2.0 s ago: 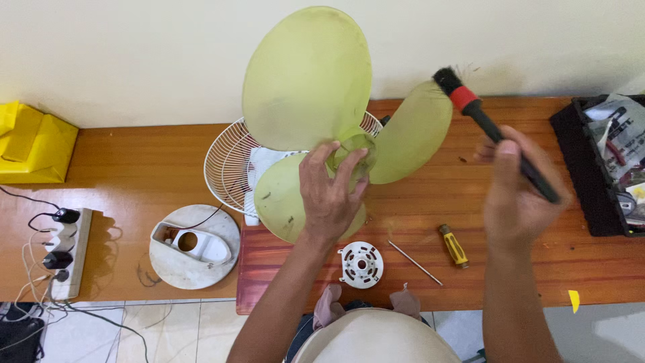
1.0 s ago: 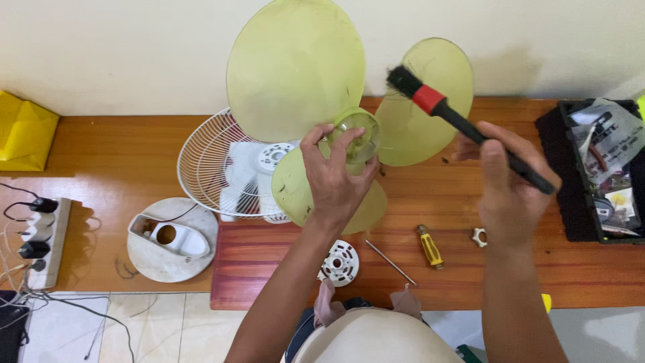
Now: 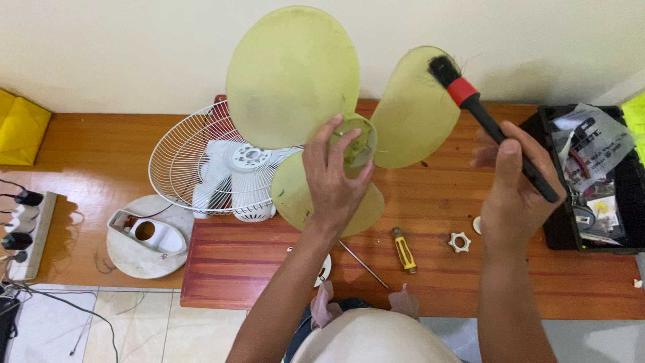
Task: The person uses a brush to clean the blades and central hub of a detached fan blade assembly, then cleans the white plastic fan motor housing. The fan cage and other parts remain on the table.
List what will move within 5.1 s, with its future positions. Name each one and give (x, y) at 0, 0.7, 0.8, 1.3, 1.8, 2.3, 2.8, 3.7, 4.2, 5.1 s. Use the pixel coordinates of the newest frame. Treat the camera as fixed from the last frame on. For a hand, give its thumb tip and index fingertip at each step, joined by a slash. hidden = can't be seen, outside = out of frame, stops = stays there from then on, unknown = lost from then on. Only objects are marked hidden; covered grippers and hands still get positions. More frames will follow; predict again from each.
green three-blade fan propeller: (352, 141) (353, 145) (352, 145) (357, 149) (353, 149) (359, 148) (360, 149) (377, 161) (382, 163) (388, 166)
black brush with red collar: (493, 128) (496, 127) (510, 128) (497, 135) (512, 130) (482, 145) (496, 135) (502, 111) (471, 142) (459, 130)
left hand: (369, 159)/(356, 131) (362, 164)/(370, 152) (362, 167)/(369, 154) (367, 171)/(369, 154) (371, 166)/(356, 143) (376, 165)/(357, 139) (375, 168)/(359, 142) (384, 184)/(377, 162) (389, 189)/(381, 161) (393, 193)/(386, 169)
right hand: (508, 144)/(502, 132) (504, 134)/(503, 125) (530, 136)/(519, 125) (527, 137)/(506, 136) (528, 145)/(520, 132) (504, 141)/(489, 139) (526, 137)/(510, 133) (523, 121)/(514, 109) (491, 141)/(475, 140) (489, 130)/(473, 125)

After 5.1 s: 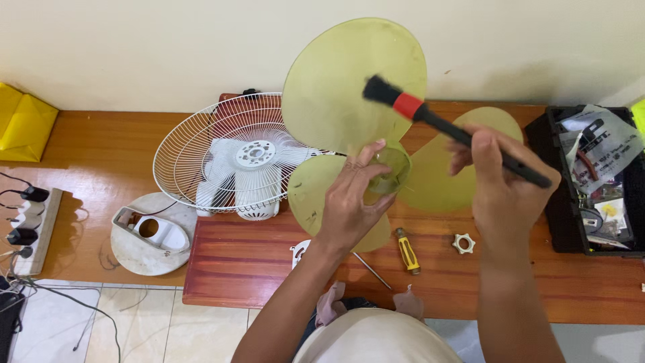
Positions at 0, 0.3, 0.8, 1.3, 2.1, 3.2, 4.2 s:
green three-blade fan propeller: (387, 168) (386, 169) (389, 172) (393, 172) (395, 176) (389, 175) (352, 151)
black brush with red collar: (457, 132) (468, 123) (465, 115) (442, 114) (438, 145) (496, 103) (487, 126)
left hand: (392, 196)/(385, 171) (392, 195)/(384, 171) (395, 197)/(388, 172) (392, 201)/(393, 177) (388, 209)/(397, 183) (392, 204)/(392, 184) (345, 160)/(327, 126)
right hand: (486, 133)/(471, 128) (496, 122)/(480, 118) (479, 118)/(476, 107) (454, 130)/(451, 118) (442, 133)/(433, 133) (509, 110)/(498, 100) (510, 144)/(502, 140)

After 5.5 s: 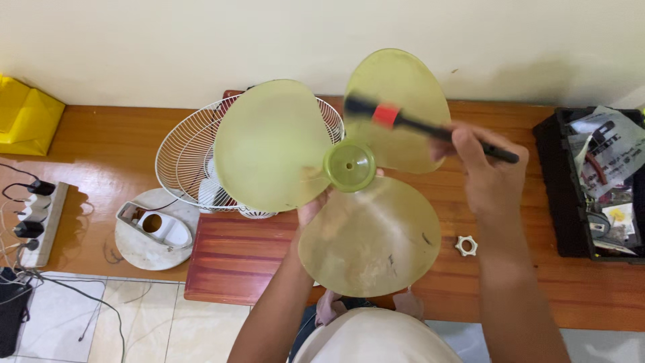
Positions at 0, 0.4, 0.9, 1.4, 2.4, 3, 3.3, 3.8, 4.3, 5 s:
green three-blade fan propeller: (350, 165) (345, 163) (345, 162) (347, 165) (334, 165) (322, 163) (326, 158) (345, 143) (377, 151) (386, 115)
black brush with red collar: (431, 131) (446, 120) (457, 98) (443, 103) (448, 112) (463, 117) (478, 132) (487, 168) (445, 176) (441, 123)
left hand: (313, 162)/(360, 156) (305, 161)/(350, 152) (309, 170)/(337, 135) (296, 159)/(338, 133) (287, 162)/(324, 132) (277, 161)/(319, 127) (278, 162)/(319, 122) (321, 147)/(333, 102) (358, 164)/(353, 113) (365, 143)/(360, 92)
right hand: (462, 129)/(451, 122) (468, 125)/(461, 116) (478, 108)/(466, 98) (471, 114)/(461, 103) (475, 120)/(468, 110) (478, 136)/(471, 127) (498, 136)/(486, 131) (507, 176)/(498, 164) (448, 193)/(450, 173) (452, 153)/(453, 131)

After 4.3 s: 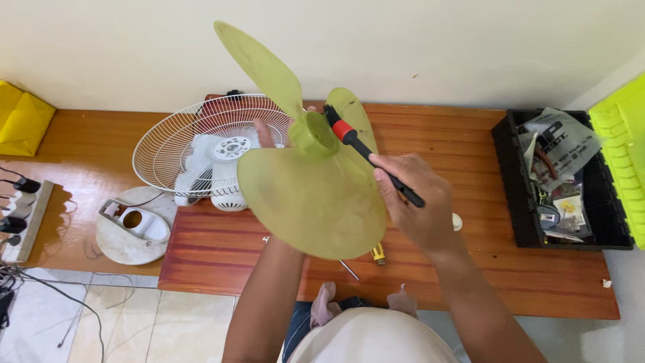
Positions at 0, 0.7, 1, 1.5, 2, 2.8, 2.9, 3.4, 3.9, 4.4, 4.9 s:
green three-blade fan propeller: (314, 136) (326, 106) (322, 113) (327, 108) (325, 111) (329, 135) (329, 146) (328, 155) (324, 140) (316, 144) (310, 146)
black brush with red collar: (373, 157) (372, 113) (363, 121) (427, 80) (392, 93) (381, 123) (377, 134) (379, 136) (405, 111) (383, 118) (358, 116)
left hand: (294, 145)/(299, 106) (304, 130)/(308, 88) (328, 124)/(317, 98) (331, 119)/(314, 84) (333, 123)/(306, 87) (335, 145)/(312, 119) (336, 152)/(314, 128) (336, 164)/(313, 140) (330, 148)/(306, 123) (325, 151)/(297, 129) (317, 153)/(292, 129)
right hand: (377, 173)/(376, 155) (382, 138)/(384, 120) (371, 145)/(372, 127) (437, 101)/(438, 85) (419, 103)/(416, 91) (392, 137)/(393, 125) (387, 144)/(386, 133) (392, 145)/(391, 135) (413, 122)/(412, 110) (400, 130)/(395, 119) (376, 127)/(375, 114)

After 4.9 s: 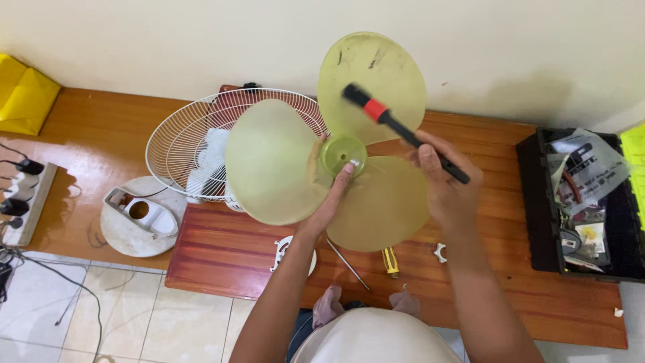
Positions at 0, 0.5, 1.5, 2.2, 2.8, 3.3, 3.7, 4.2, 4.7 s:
green three-blade fan propeller: (344, 156) (345, 157) (345, 156) (348, 159) (353, 162) (344, 159) (361, 175) (365, 183) (371, 183)
black brush with red collar: (406, 134) (415, 130) (411, 142) (429, 128) (423, 122) (457, 119) (395, 169) (380, 190) (384, 188)
left hand: (353, 166)/(325, 136) (351, 165)/(324, 136) (353, 165)/(326, 136) (356, 168)/(329, 138) (362, 173)/(334, 140) (351, 169)/(324, 139) (366, 185)/(363, 184) (373, 196)/(372, 192) (315, 187)/(314, 181)
right hand: (427, 149)/(424, 133) (428, 146)/(427, 130) (434, 149)/(427, 138) (443, 150)/(441, 132) (443, 139)/(439, 123) (470, 131)/(467, 120) (393, 189)/(390, 179) (369, 214)/(370, 199) (377, 211)/(378, 196)

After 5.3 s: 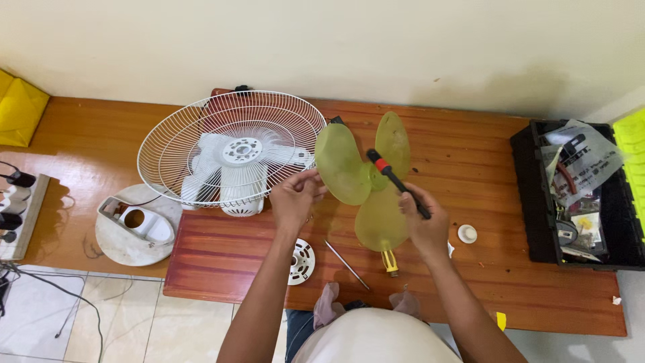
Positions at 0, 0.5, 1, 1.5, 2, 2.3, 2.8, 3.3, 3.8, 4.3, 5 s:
green three-blade fan propeller: (376, 177) (385, 178) (388, 185) (391, 186) (394, 186) (392, 190) (391, 194) (391, 190) (385, 196) stops
black brush with red collar: (398, 184) (401, 186) (411, 178) (419, 173) (418, 170) (421, 168) (414, 165) (409, 161) (400, 167) (410, 162) (406, 159)
left hand: (315, 174)/(319, 166) (337, 179)/(334, 173) (335, 198)/(335, 197) (336, 201)/(339, 198) (340, 204)/(342, 200) (340, 212)/(341, 213) (337, 213)/(315, 187) (332, 218)/(319, 192) (341, 225)/(324, 190) (338, 226)/(325, 191) (329, 226)/(337, 196)
right hand: (404, 196)/(404, 185) (409, 195)/(407, 185) (419, 183)/(417, 178) (429, 180)/(421, 171) (430, 178)/(424, 169) (430, 176)/(425, 167) (425, 173)/(420, 165) (417, 177)/(411, 171) (407, 178)/(402, 177) (416, 178)/(411, 177) (420, 171)/(419, 163)

